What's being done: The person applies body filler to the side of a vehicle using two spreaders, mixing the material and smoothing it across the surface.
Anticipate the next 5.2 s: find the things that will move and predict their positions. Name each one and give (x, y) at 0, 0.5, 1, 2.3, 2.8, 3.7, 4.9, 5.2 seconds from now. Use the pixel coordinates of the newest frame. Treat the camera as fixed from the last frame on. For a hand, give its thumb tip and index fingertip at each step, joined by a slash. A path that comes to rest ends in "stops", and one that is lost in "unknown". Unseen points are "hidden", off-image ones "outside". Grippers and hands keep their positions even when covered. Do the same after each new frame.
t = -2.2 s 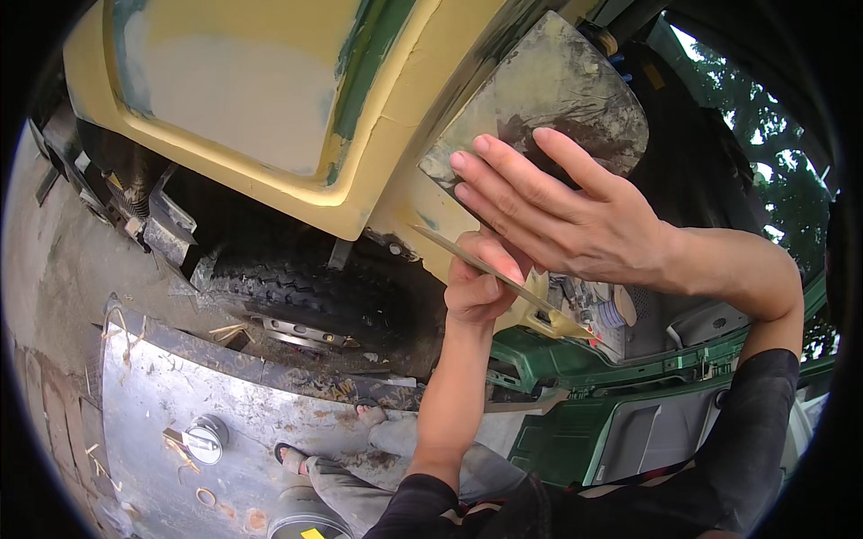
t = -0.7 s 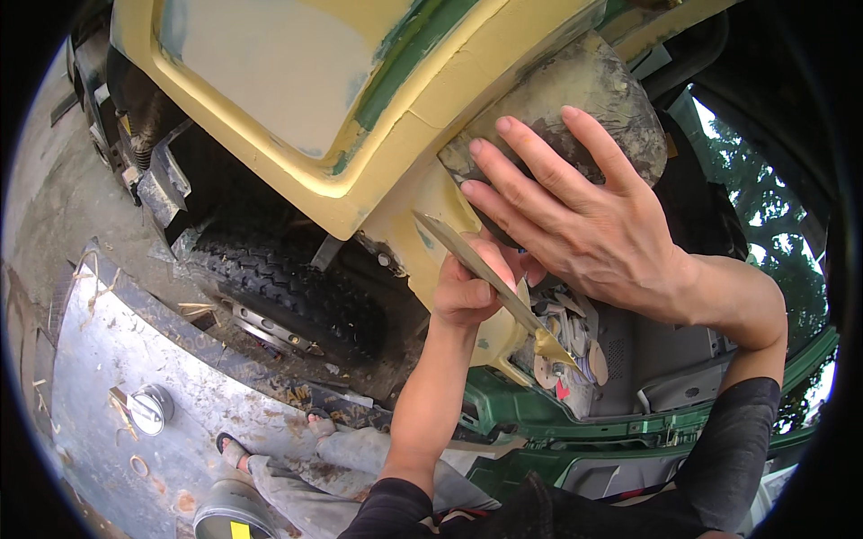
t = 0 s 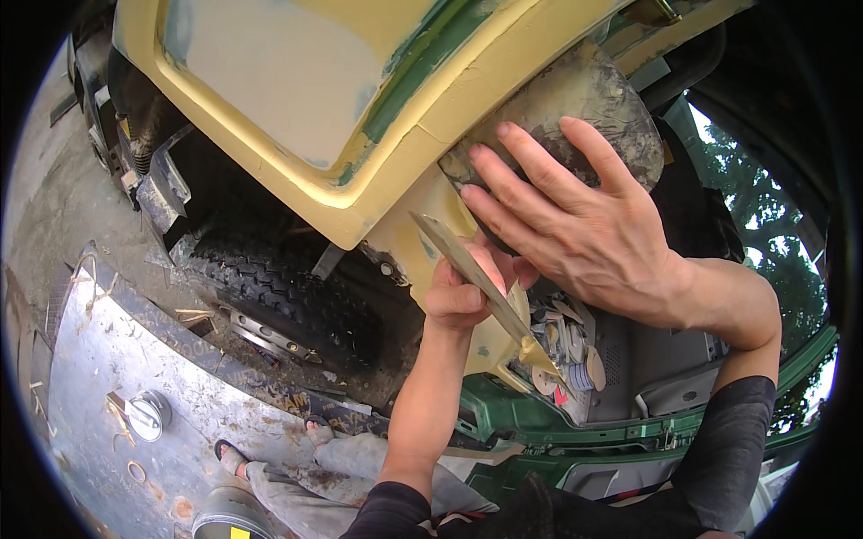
metal filler spreader: (560, 135) (590, 150) (546, 138) (520, 488) (536, 469) (686, 395) (618, 63) (626, 94)
metal spreader with filler blob: (485, 290) (507, 290) (472, 310) (341, 478) outside (665, 520) hidden hidden
left hand: (466, 309)/(493, 301) (483, 313)/(505, 301) (447, 320)/(469, 316) (338, 502)/(273, 412) outside/(116, 457) (649, 516)/(704, 455) unknown
right hand: (524, 245)/(480, 188) (549, 253)/(519, 195) (512, 244)/(477, 189) (543, 505)/(517, 491) (574, 445)/(534, 430) (698, 382)/(678, 327) (606, 110)/(627, 46) (624, 124)/(628, 82)

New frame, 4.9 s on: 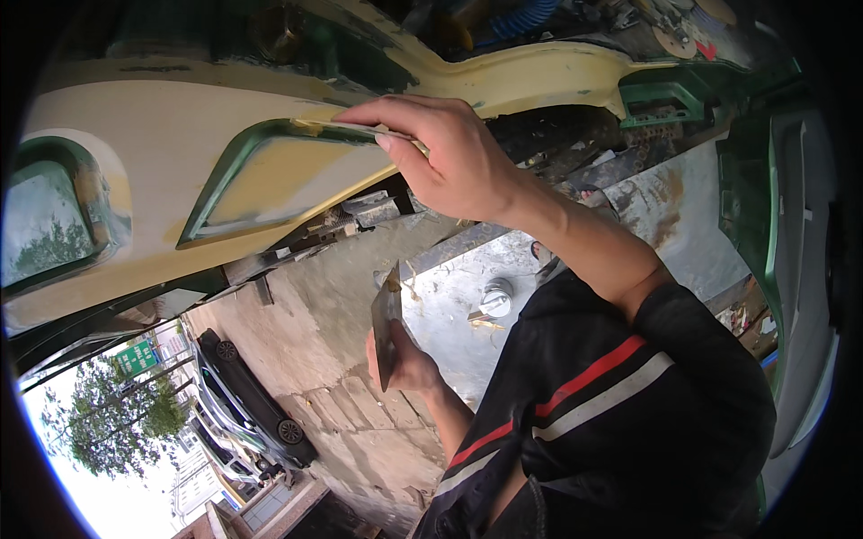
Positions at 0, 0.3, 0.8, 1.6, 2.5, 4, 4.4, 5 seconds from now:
metal filler spreader: (364, 131) (379, 100) (392, 123) (380, 92) (255, 124) (250, 201) (264, 106) (268, 114)
metal spreader with filler blob: (387, 323) (383, 322) (384, 322) (389, 318) (396, 328) (377, 335) stops
left hand: (391, 322)/(378, 321) (389, 323)/(367, 320) (394, 325)/(362, 323) (401, 322)/(366, 320) (406, 329)/(375, 327) (389, 337)/(348, 335) (391, 342)/(347, 342) (391, 342)/(347, 342)
right hand: (393, 147)/(350, 124) (400, 113)/(368, 89) (382, 92)/(366, 73) (396, 93)/(360, 68) (278, 150)/(243, 101) (284, 208)/(244, 193) (295, 120)/(252, 88) (286, 140)/(267, 102)

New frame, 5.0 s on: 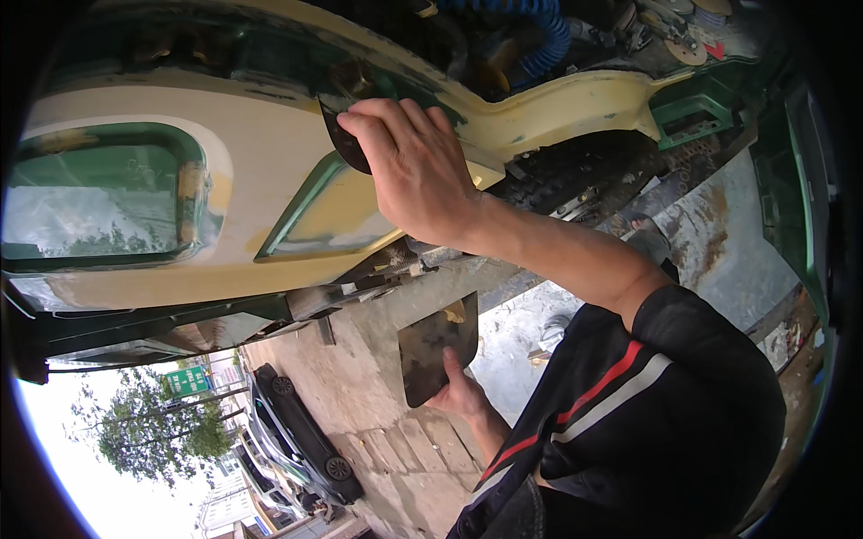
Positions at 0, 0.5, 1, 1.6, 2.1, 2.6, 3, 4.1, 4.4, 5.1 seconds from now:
metal filler spreader: (353, 137) (363, 141) (354, 111) (323, 135) (307, 90) (294, 160) (291, 90) (498, 249) (480, 265) (437, 147)
metal spreader with filler blob: (438, 348) (441, 344) (439, 346) (434, 343) (431, 344) (430, 346) (429, 345) (419, 320) (406, 342) (433, 338)
left hand: (449, 350)/(408, 349) (452, 349)/(409, 348) (450, 349)/(411, 348) (446, 345)/(405, 344) (442, 346)/(407, 345) (440, 348)/(405, 346) (439, 349)/(402, 349) (411, 328)/(383, 315) (419, 333)/(376, 348) (440, 335)/(424, 333)
right hand: (367, 158)/(353, 129) (381, 156)/(365, 132) (380, 121)/(357, 107) (343, 156)/(319, 131) (330, 98)/(301, 84) (321, 165)/(291, 147) (318, 103)/(288, 85) (518, 248)/(499, 232) (472, 243)/(466, 225) (437, 142)/(412, 125)

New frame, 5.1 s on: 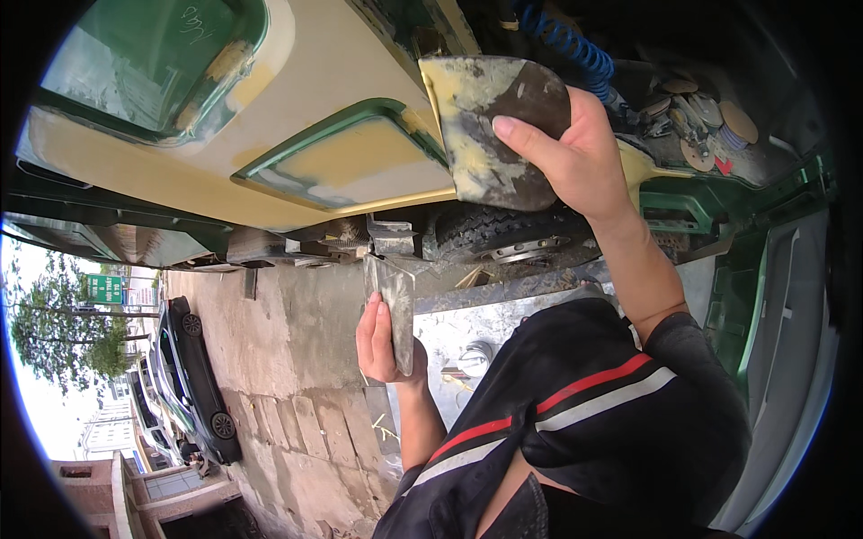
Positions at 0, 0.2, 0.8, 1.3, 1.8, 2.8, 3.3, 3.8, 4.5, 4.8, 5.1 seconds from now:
metal filler spreader: (494, 131) (439, 38) (407, 20) (341, 103) (420, 35) (429, 53) (388, 88) (421, 49) (336, 81) (349, 221) (427, 257)
metal spreader with filler blob: (392, 310) (389, 326) (375, 315) (367, 325) (365, 334) (373, 324) (376, 323) (379, 322) (375, 325) (363, 325) (390, 305)
left hand: (399, 309)/(387, 302) (388, 317)/(378, 312) (375, 328)/(367, 323) (367, 332)/(360, 330) (367, 333)/(357, 331) (375, 325)/(368, 323) (378, 324)/(372, 322) (382, 322)/(376, 320) (378, 326)/(371, 324) (370, 330)/(344, 318) (382, 313)/(376, 290)
right hand: (497, 127)/(480, 104) (445, 37)/(433, 18) (412, 28)/(389, 1) (373, 113)/(344, 79) (425, 49)/(421, 21) (445, 68)/(434, 41) (403, 129)/(389, 90) (436, 65)/(422, 42) (350, 102)/(326, 70) (368, 234)/(343, 212) (441, 265)/(424, 239)

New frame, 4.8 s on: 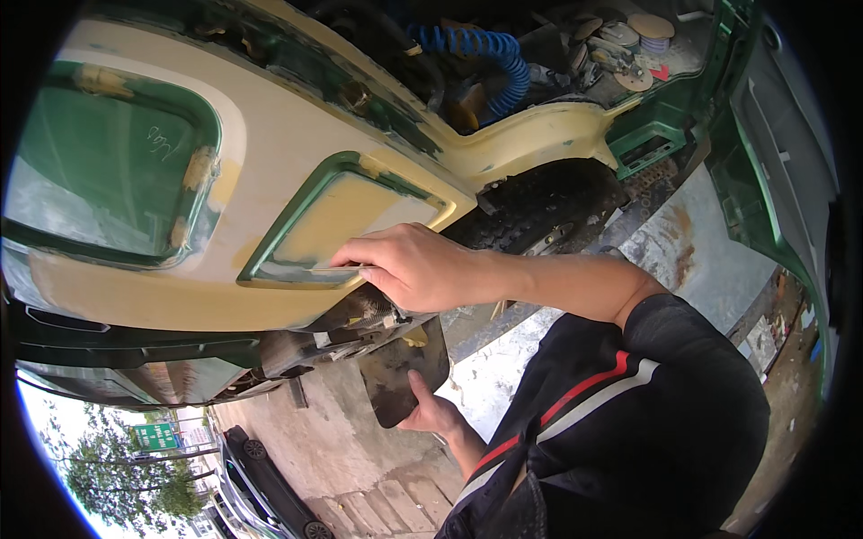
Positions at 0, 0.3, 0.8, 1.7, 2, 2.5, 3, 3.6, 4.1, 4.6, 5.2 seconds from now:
metal filler spreader: (348, 267) (430, 273) (473, 268) (456, 171) (447, 153) (265, 33) (212, 42) (224, 26) (203, 32) (190, 57) (198, 17)
metal spreader with filler blob: (405, 371) (424, 344) (429, 334) (423, 280) (446, 248) (405, 320) (410, 337) (419, 340) (416, 341) (418, 346) (422, 357)
left hand: (413, 372)/(385, 371) (419, 352)/(406, 335) (438, 333)/(408, 325) (424, 269)/(389, 282) (455, 250)/(432, 248) (413, 334)/(402, 330) (416, 344)/(406, 342) (422, 340)/(409, 339) (420, 341)/(408, 340) (421, 343)/(409, 342) (424, 353)/(419, 356)
right hand: (368, 272)/(339, 260) (446, 275)/(422, 260) (509, 275)/(463, 284) (458, 165)/(429, 158) (450, 150)/(410, 139) (273, 27)/(252, 27) (232, 53)/(209, 47) (245, 30)/(222, 26) (225, 38)/(202, 33) (215, 68)/(190, 57) (196, 17)/(190, 14)

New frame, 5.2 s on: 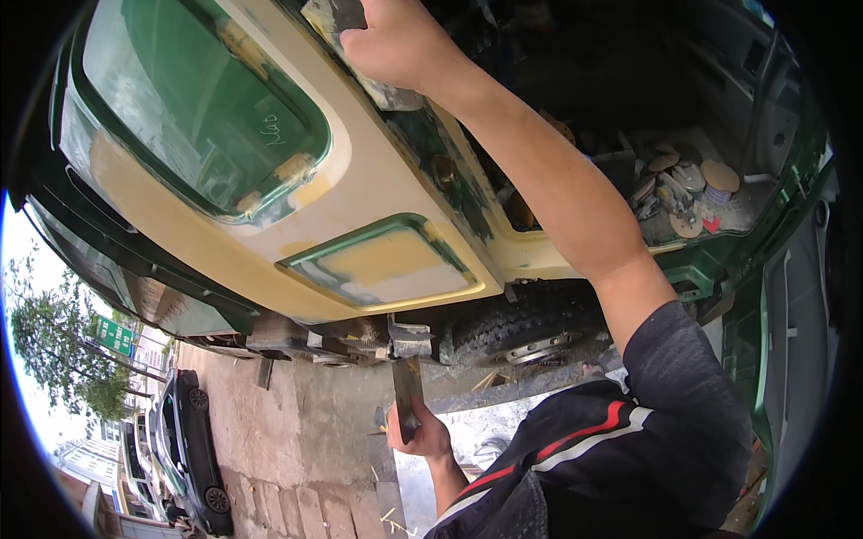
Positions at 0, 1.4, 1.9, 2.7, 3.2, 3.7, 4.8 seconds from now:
metal filler spreader: (353, 43) (325, 26) (329, 17) (333, 15) (306, 7) (314, 264) (428, 335)
metal spreader with filler blob: (407, 398) (405, 396) (407, 385) (413, 397) (407, 398) (378, 388) (371, 401)
left hand: (410, 395)/(406, 395) (408, 394)/(402, 391) (410, 384)/(404, 381) (416, 394)/(412, 392) (410, 398)/(406, 396) (368, 400)/(356, 379) (386, 389)/(344, 392)
right hand: (353, 44)/(347, 34) (341, 56)/(333, 35) (333, 25)/(329, 16) (329, 13)/(333, 3) (294, 12)/(299, 5) (315, 261)/(288, 234) (431, 330)/(420, 311)

